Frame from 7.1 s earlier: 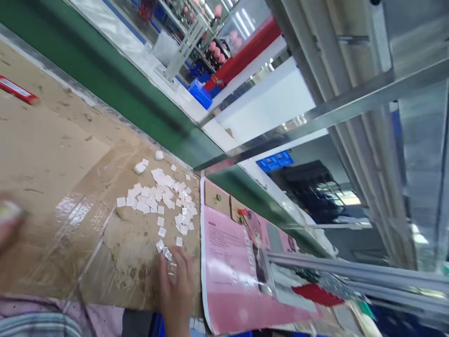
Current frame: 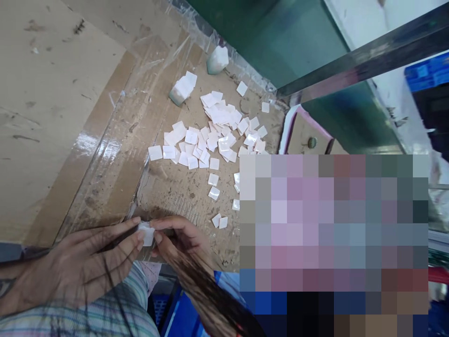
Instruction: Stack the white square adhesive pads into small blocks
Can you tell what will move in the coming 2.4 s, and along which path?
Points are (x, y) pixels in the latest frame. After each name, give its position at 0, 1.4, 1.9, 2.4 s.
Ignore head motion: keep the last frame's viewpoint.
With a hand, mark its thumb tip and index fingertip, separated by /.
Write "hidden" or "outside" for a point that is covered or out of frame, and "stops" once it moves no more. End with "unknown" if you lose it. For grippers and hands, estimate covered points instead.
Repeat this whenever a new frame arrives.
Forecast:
small stack of white square adhesive pads: (146, 235) (144, 232) (143, 242) (137, 242)
right hand: (147, 236)/(156, 227) (144, 242)/(159, 236) (144, 245)/(153, 231) (131, 237)/(133, 225)

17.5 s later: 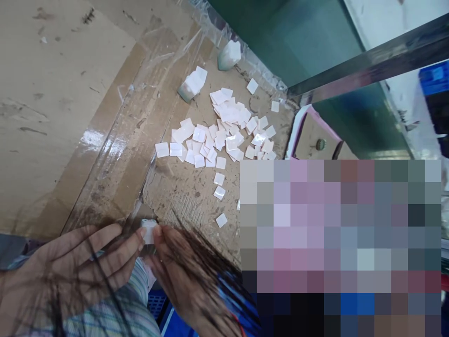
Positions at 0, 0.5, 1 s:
left hand: (105, 275)/(139, 260) (113, 254)/(140, 243) (120, 262)/(145, 255)
right hand: (153, 262)/(162, 231) (148, 254)/(153, 227) (140, 240)/(149, 211)

